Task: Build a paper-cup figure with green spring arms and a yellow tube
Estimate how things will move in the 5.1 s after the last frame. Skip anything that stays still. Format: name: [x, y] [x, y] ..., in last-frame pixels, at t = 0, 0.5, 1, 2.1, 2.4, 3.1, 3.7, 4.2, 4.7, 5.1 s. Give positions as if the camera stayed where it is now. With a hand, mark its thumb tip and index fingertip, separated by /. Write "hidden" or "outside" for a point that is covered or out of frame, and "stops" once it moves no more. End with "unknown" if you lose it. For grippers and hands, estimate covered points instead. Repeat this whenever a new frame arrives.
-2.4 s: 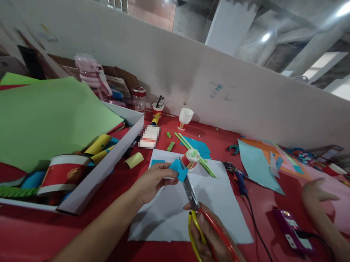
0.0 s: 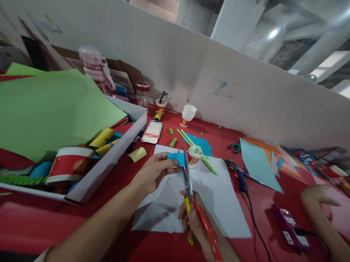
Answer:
red and yellow scissors: hidden [191, 198] [193, 199] [196, 203] [195, 201] [202, 171] [206, 177] [199, 204] [200, 203] [206, 205]
blue paper mitten cutout: [176, 160] [175, 160] [176, 161] [177, 162] [178, 161] [182, 182] [181, 168] [179, 170] stops
left hand: [181, 163]/[178, 160] [181, 163]/[176, 163] [181, 165]/[176, 165] [180, 165]/[174, 165] [182, 163]/[177, 163] [184, 186]/[182, 186] [184, 168]/[179, 170] [182, 169]/[176, 170] [181, 171]/[175, 171] [181, 172]/[175, 171]

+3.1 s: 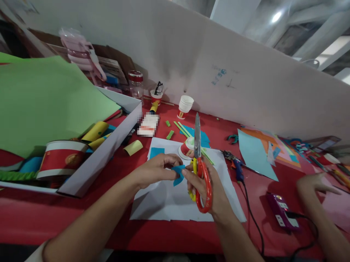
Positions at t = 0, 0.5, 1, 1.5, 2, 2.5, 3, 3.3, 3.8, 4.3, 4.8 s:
red and yellow scissors: [198, 162] [203, 168] [196, 193] [198, 193] [203, 195] [206, 196] [222, 185] [228, 181] stops
blue paper mitten cutout: [178, 173] [177, 160] [175, 162] [174, 162] [174, 162] [173, 162] [174, 158] [165, 148] [165, 147] [166, 147] [181, 163]
large blue paper scrap: hidden hidden hidden hidden hidden hidden [183, 171] [183, 171] [183, 169] [185, 172] [194, 177]
left hand: [180, 177]/[178, 177] [180, 159]/[175, 161] [178, 161]/[172, 162] [177, 162]/[171, 162] [177, 163]/[171, 162] [176, 162]/[170, 162] [177, 157]/[173, 162] [169, 148]/[163, 151] [169, 147]/[163, 150] [170, 146]/[164, 150] [181, 163]/[182, 165]
right hand: [183, 171]/[189, 156] [195, 170]/[191, 165] [193, 199]/[185, 192] [194, 199]/[188, 195] [198, 204]/[193, 197] [203, 205]/[198, 198] unknown

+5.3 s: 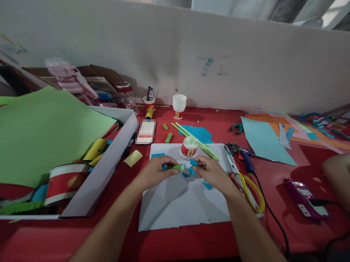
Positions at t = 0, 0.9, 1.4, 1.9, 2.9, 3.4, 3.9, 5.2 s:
blue hot glue gun: [244, 156] [244, 156] [244, 156] [244, 156] [244, 156] [244, 156] [244, 156] [255, 158]
green folded paper spring: [174, 167] [174, 167] [174, 167] [174, 162] [174, 152] [181, 157] [174, 163] [167, 164]
blue paper mitten cutout: [194, 163] [194, 167] [205, 155] [203, 154] [198, 149] [191, 154] [183, 163] [204, 174]
blue paper mitten cutout: [192, 171] [198, 160] stops
left hand: [178, 172]/[179, 167] [154, 146]/[156, 140] [170, 156]/[172, 155] [177, 157]/[174, 151] [178, 157]/[174, 149] [184, 161]/[182, 154] [186, 166]/[180, 161] [176, 168]/[175, 166]
right hand: [192, 167]/[190, 166] [196, 161]/[193, 165] [199, 157]/[196, 156] [216, 144]/[216, 154] [199, 152]/[199, 153] [191, 156]/[191, 157] [186, 167]/[185, 166] [243, 172]/[244, 166]

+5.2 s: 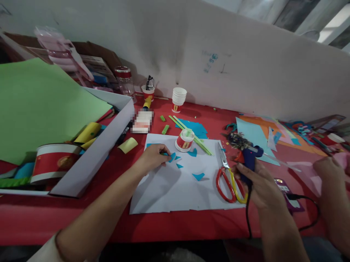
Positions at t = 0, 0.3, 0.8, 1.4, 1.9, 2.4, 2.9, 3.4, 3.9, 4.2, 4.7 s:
blue hot glue gun: [247, 153] [238, 158] [246, 166] [241, 167] [242, 168] [229, 171] [222, 171] [217, 173] [219, 171] [219, 171] [216, 169]
green folded paper spring: [163, 153] [162, 151] hidden hidden hidden [171, 155] [175, 157] [176, 153] stops
large blue paper scrap: [199, 176] [199, 176] [199, 176] [199, 176] [196, 195] [196, 206] stops
small blue paper triangle: [178, 158] [178, 158] hidden hidden [182, 183] [177, 188] stops
left hand: [171, 158]/[170, 156] [170, 156]/[170, 156] [183, 153]/[184, 152] [188, 180]/[194, 170] [186, 189]/[199, 187] [173, 151]/[177, 143] [177, 155]/[176, 148] [176, 151]/[172, 150] [180, 158]/[175, 149] stops
right hand: [235, 164]/[236, 160] [226, 168]/[228, 169] [233, 174]/[236, 175] [229, 175]/[231, 175] [229, 176]/[228, 174] [225, 173]/[220, 183] [219, 175]/[216, 187] [213, 179]/[202, 184] [216, 175]/[206, 179] [217, 175]/[207, 179] [214, 176]/[204, 181]

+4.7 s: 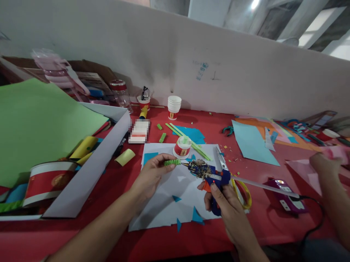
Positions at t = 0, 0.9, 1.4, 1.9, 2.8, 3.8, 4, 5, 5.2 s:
blue hot glue gun: [214, 176] [212, 175] [212, 175] [231, 157] [231, 152] stops
green folded paper spring: [172, 162] [172, 164] [172, 163] [167, 155] [170, 157] [172, 160] [173, 161] [175, 164] [173, 161]
blue paper mitten cutout: [196, 173] [196, 173] [196, 173] [196, 173] [196, 173] [194, 174] [194, 173] [188, 164] [189, 150]
left hand: [177, 165]/[174, 159] [177, 166]/[174, 161] [178, 166]/[174, 160] [172, 159]/[168, 151] [172, 159]/[170, 154] [173, 161]/[172, 157] [174, 162]/[173, 158] stops
right hand: [212, 183]/[203, 189] [209, 183]/[205, 194] [210, 181]/[206, 193] [222, 166]/[226, 169] [201, 174]/[194, 171] [200, 175]/[194, 174] [199, 175]/[193, 172] [189, 164]/[187, 156] [190, 151]/[190, 150]

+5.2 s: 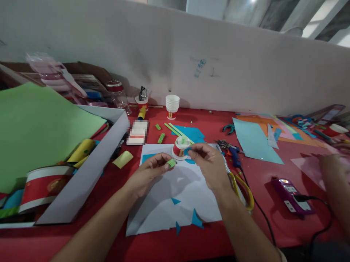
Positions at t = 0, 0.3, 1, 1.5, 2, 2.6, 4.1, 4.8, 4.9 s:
blue paper mitten cutout: [187, 151] [190, 156] [174, 165] [173, 165] [177, 160] [177, 159] [176, 161] [167, 161] [166, 160]
right hand: [188, 153]/[189, 152] [189, 157]/[188, 154] [182, 166]/[175, 164] [180, 166]/[175, 163] [179, 164]/[178, 165] [180, 163]/[180, 162] [181, 160]/[180, 165] [182, 163]/[180, 162] [179, 166]/[179, 162]

